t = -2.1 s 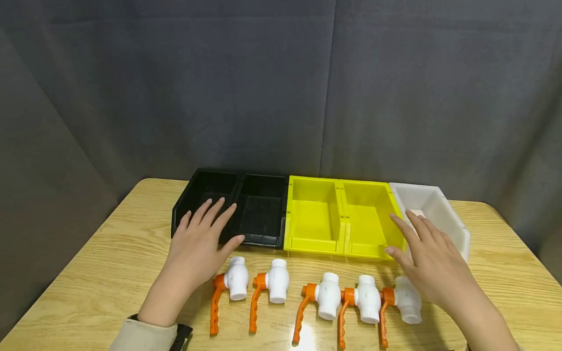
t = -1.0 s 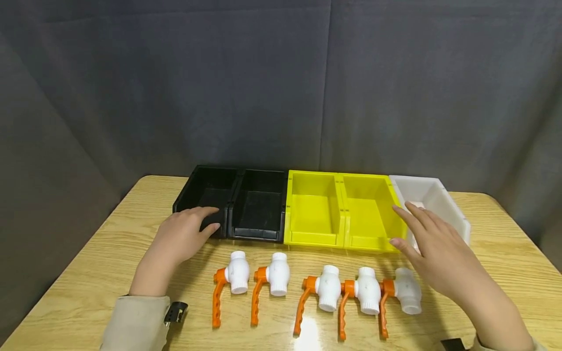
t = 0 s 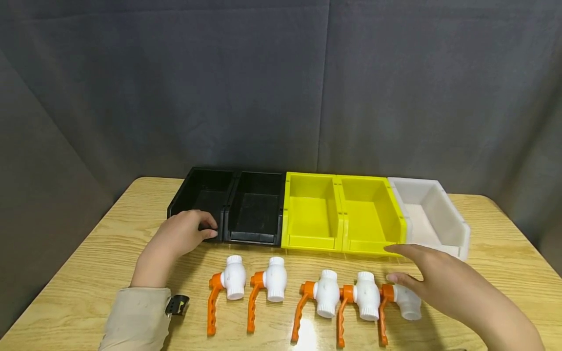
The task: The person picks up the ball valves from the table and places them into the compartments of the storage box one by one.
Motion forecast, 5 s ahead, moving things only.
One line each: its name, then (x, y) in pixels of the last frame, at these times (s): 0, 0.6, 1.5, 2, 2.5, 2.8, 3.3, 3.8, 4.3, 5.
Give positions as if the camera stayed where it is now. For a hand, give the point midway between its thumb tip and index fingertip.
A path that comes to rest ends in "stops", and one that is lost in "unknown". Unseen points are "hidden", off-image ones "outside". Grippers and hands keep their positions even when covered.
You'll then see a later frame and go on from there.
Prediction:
white ball valve with orange handle: (401, 296) (401, 296) (401, 296) (400, 296) (404, 295) (409, 290) (423, 281) (435, 260) (440, 237) (445, 227)
right hand: (382, 260) (382, 275) (381, 294) (384, 298) (390, 293) (396, 289) (405, 279) (414, 256) (416, 231) (428, 218)

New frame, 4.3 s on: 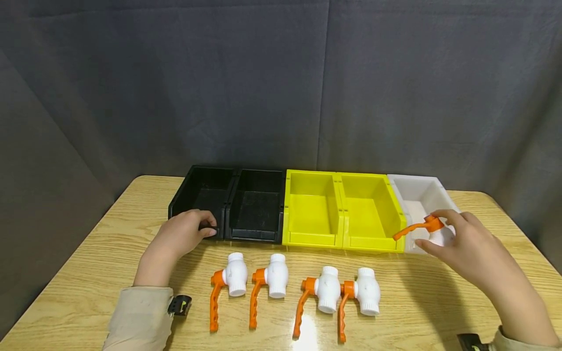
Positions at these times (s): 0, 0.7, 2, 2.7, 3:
white ball valve with orange handle: (439, 233) (444, 223) (444, 203) (438, 200) (439, 198)
right hand: (415, 228) (427, 214) (426, 199) (419, 201) (419, 198)

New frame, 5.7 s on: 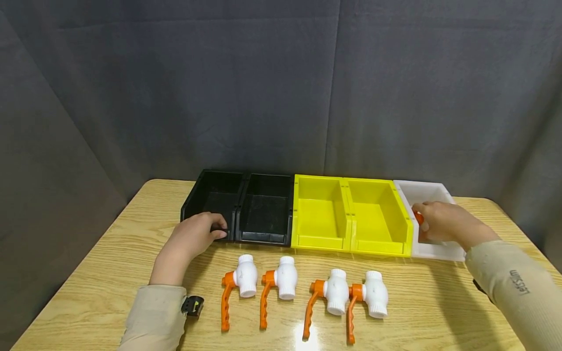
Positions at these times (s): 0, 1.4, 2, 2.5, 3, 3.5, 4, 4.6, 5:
right hand: (407, 225) (415, 221) (424, 220) (413, 225) (396, 239) (380, 255) (366, 263) (352, 277) (349, 287)

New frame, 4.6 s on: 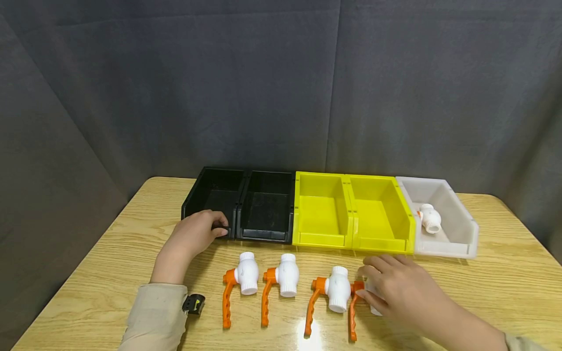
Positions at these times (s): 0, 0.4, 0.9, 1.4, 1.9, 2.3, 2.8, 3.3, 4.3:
white ball valve with orange handle: (371, 292) (371, 292) (372, 292) (372, 292) (373, 295) (374, 296) (377, 293) (387, 281) (396, 240)
right hand: (354, 275) (351, 285) (354, 289) (355, 290) (360, 290) (359, 292) (363, 291) (374, 281) (382, 244)

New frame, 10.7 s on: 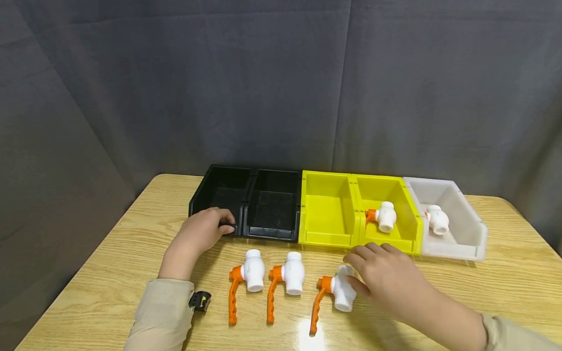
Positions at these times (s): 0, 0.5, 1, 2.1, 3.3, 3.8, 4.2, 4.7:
white ball valve with orange handle: (339, 288) (339, 288) (339, 288) (339, 288) (336, 273) (341, 249) (340, 235) (338, 212)
right hand: (344, 264) (330, 278) (326, 286) (324, 287) (321, 269) (327, 247) (326, 235) (325, 215)

